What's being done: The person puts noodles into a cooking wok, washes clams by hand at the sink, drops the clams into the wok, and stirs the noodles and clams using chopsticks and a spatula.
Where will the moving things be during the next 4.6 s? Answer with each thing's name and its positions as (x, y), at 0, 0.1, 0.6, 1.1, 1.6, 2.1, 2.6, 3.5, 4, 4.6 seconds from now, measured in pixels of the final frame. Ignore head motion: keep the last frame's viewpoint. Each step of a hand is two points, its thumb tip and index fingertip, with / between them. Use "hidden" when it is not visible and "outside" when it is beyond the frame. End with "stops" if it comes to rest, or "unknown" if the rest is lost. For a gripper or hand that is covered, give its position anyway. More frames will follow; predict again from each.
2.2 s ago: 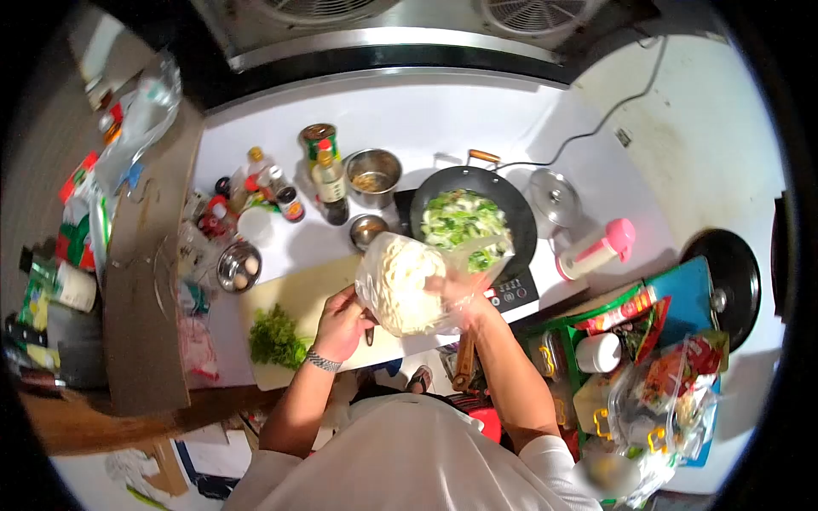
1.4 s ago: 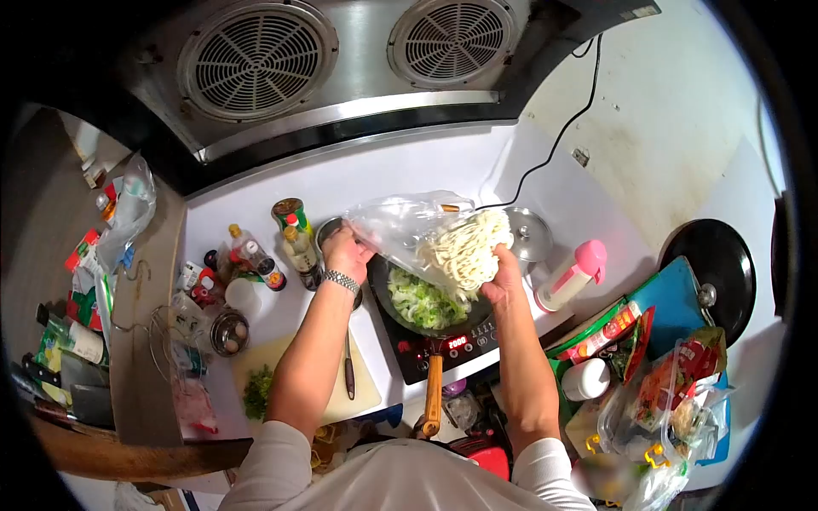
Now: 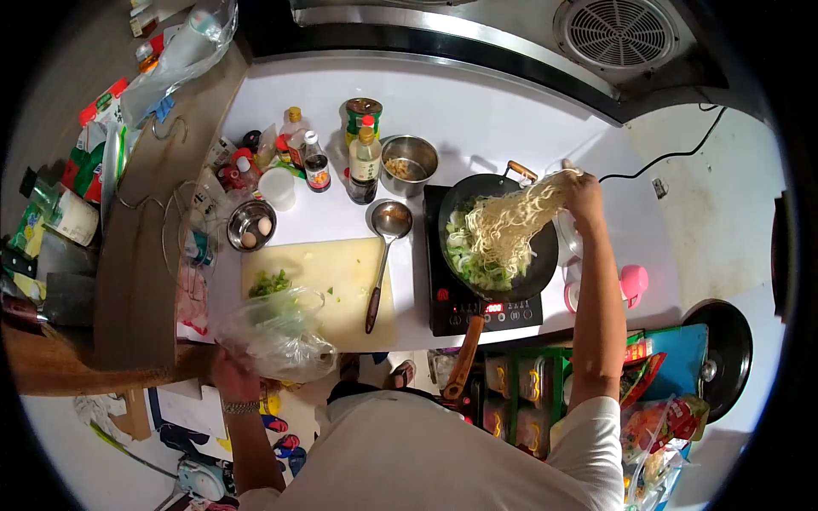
bunch of white noodles: (511, 222) (512, 220) (506, 236) (499, 241) (496, 243) (496, 243) (496, 243) hidden hidden hidden
clear plastic bag: (277, 336) (279, 334) (278, 337) (286, 334) (398, 355) (474, 493) outside outside outside outside
left hand: (221, 343)/(229, 336) (223, 338)/(230, 330) (224, 343)/(231, 329) (226, 348)/(235, 336) (376, 330)/(393, 322) (448, 496)/(465, 477) outside outside outside outside
right hand: (563, 164)/(560, 183) (576, 159)/(566, 175) (537, 206)/(533, 214) (535, 226)/(530, 226) (373, 405)/(424, 321) (480, 506)/(486, 488) outside outside outside outside

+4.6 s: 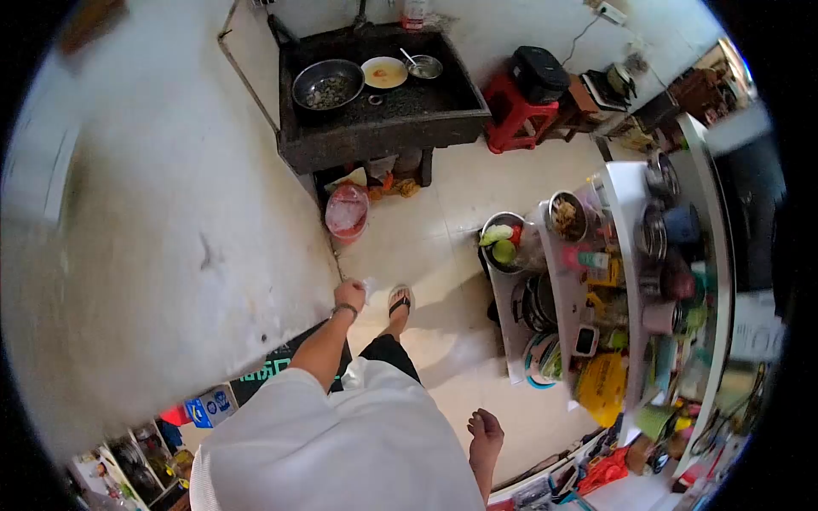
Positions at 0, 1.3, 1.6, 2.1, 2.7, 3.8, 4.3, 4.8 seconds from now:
handful of clams: hidden hidden hidden hidden (325, 118) (334, 83) (332, 90) (328, 82)
left hand: (362, 288)/(360, 286) (362, 257)/(358, 263) (385, 238)/(378, 242) (391, 257)/(386, 266) (347, 166)/(341, 169) (320, 104)/(328, 96) (316, 105)/(323, 96) (315, 87)/(317, 79)
right hand: (474, 420)/(475, 415) (396, 93)/(398, 96) (333, 101)/(333, 91) (322, 115)/(321, 112) (328, 123)/(321, 121) (326, 75)/(320, 68) (325, 87)/(321, 83) (339, 103)/(334, 95)

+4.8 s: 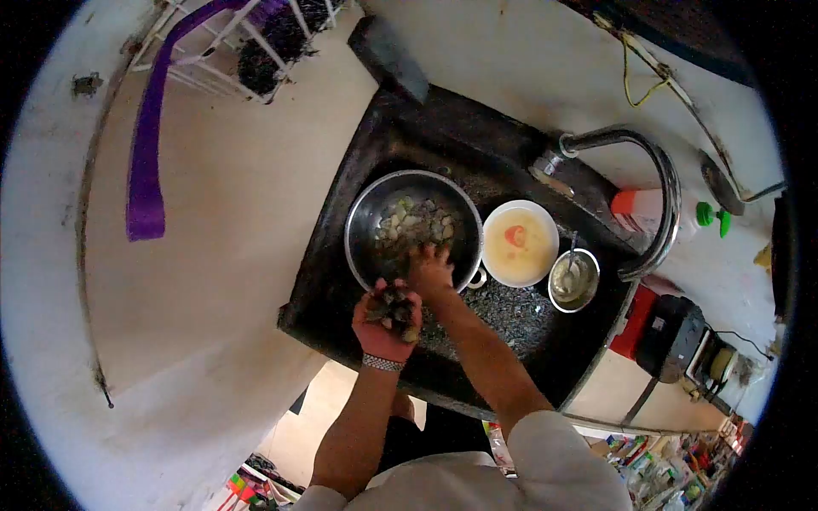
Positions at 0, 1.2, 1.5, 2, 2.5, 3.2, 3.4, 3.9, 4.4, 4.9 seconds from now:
handful of clams: (390, 309) (385, 345) (367, 359) (391, 354) (478, 330) (559, 273) (579, 257) hidden hidden hidden
left hand: (364, 297)/(378, 284) (358, 325)/(374, 318) (340, 345)/(353, 337) (370, 333)/(385, 329) (459, 306)/(479, 305) (592, 261)/(590, 242) (592, 245)/(596, 236) (578, 243)/(592, 246) (597, 236)/(604, 242) (577, 246)/(591, 246)
right hand: (419, 264)/(423, 240) (403, 282)/(399, 273) (409, 233)/(411, 219) (457, 265)/(449, 247) (559, 208)/(561, 197) (595, 270)/(594, 251) (588, 259)/(586, 239) (588, 257)/(583, 247) (601, 272)/(605, 256) (569, 273)/(573, 258)

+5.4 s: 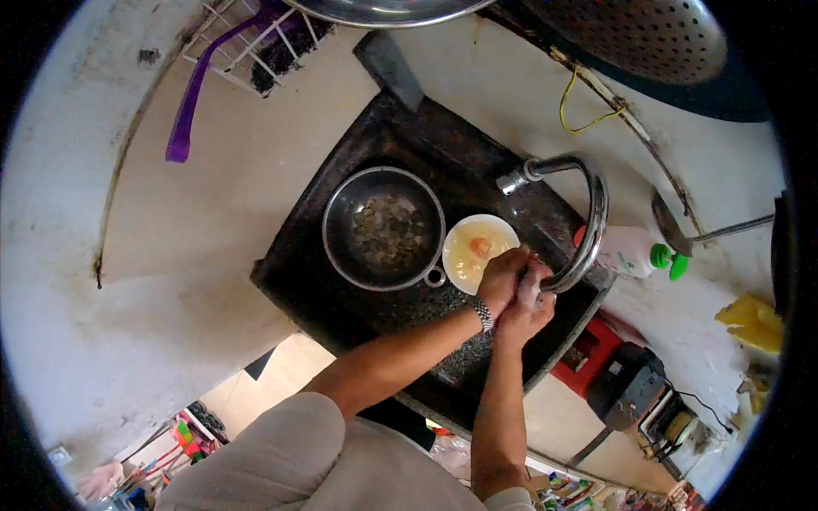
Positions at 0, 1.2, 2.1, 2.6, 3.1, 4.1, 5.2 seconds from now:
handful of clams: hidden hidden (519, 292) (514, 283) (517, 292) (422, 329) (274, 412)
left hand: (535, 265)/(539, 271) (538, 298)/(547, 272) (521, 262)/(540, 269) (504, 254)/(527, 257) (515, 263)/(535, 269) (419, 302)/(439, 296) (421, 355)/(431, 349)
right hand: (533, 276)/(530, 266) (546, 296)/(543, 277) (543, 292)/(538, 277) (587, 296)/(578, 286) (541, 221)/(544, 209) (425, 312)/(437, 292) (426, 355)/(437, 339)

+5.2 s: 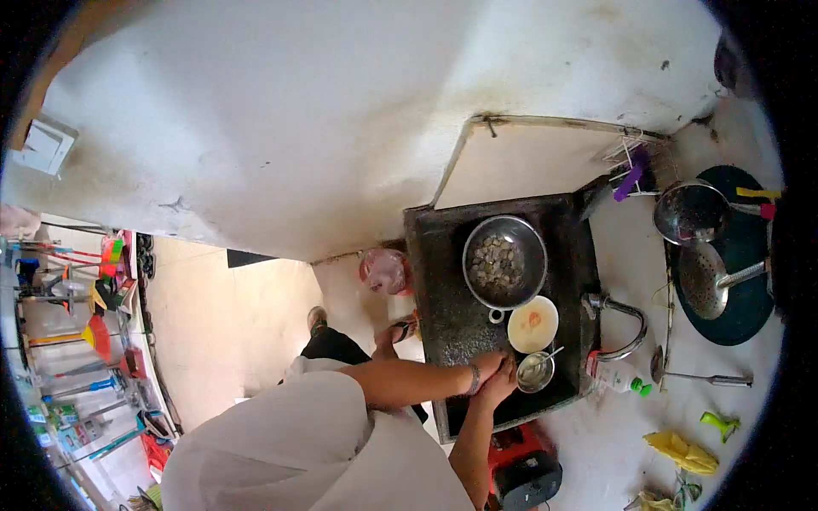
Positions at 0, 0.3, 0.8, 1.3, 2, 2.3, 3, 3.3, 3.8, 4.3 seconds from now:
handful of clams: (436, 323) (409, 316) (168, 311) (119, 312) (95, 181) (98, 128) (145, 41) outside outside outside
left hand: (514, 353)/(512, 354) (393, 298)/(410, 306) (129, 307)/(128, 302) (94, 304)/(94, 299) (79, 173)/(80, 169) (85, 119)/(87, 115) (135, 33)/(138, 29) outside outside outside
right hand: (506, 356)/(511, 351) (354, 322)/(383, 299) (127, 311)/(125, 295) (118, 218)/(120, 212) (149, 130)/(157, 128) (181, 132)/(186, 135) (180, 47)/(183, 48) stops

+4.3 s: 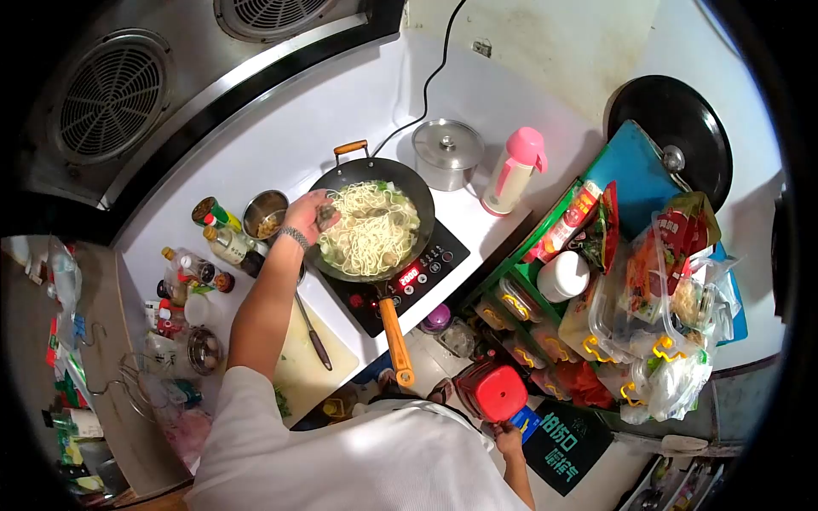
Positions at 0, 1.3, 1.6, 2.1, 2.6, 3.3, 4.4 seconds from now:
handful of clams: (329, 212) (367, 227) (367, 227) (367, 227) (367, 227) (367, 227) hidden
left hand: (324, 195)/(325, 193) (322, 247)/(321, 237) (345, 399)/(345, 395) (309, 425)/(310, 414) (296, 419)/(298, 413) (355, 420)/(357, 416) outside/(595, 510)
right hand: (497, 426)/(496, 425) (494, 407)/(494, 406) (477, 389)/(477, 374) (444, 413)/(441, 406) (422, 431)/(424, 424) (466, 470)/(473, 471) outside

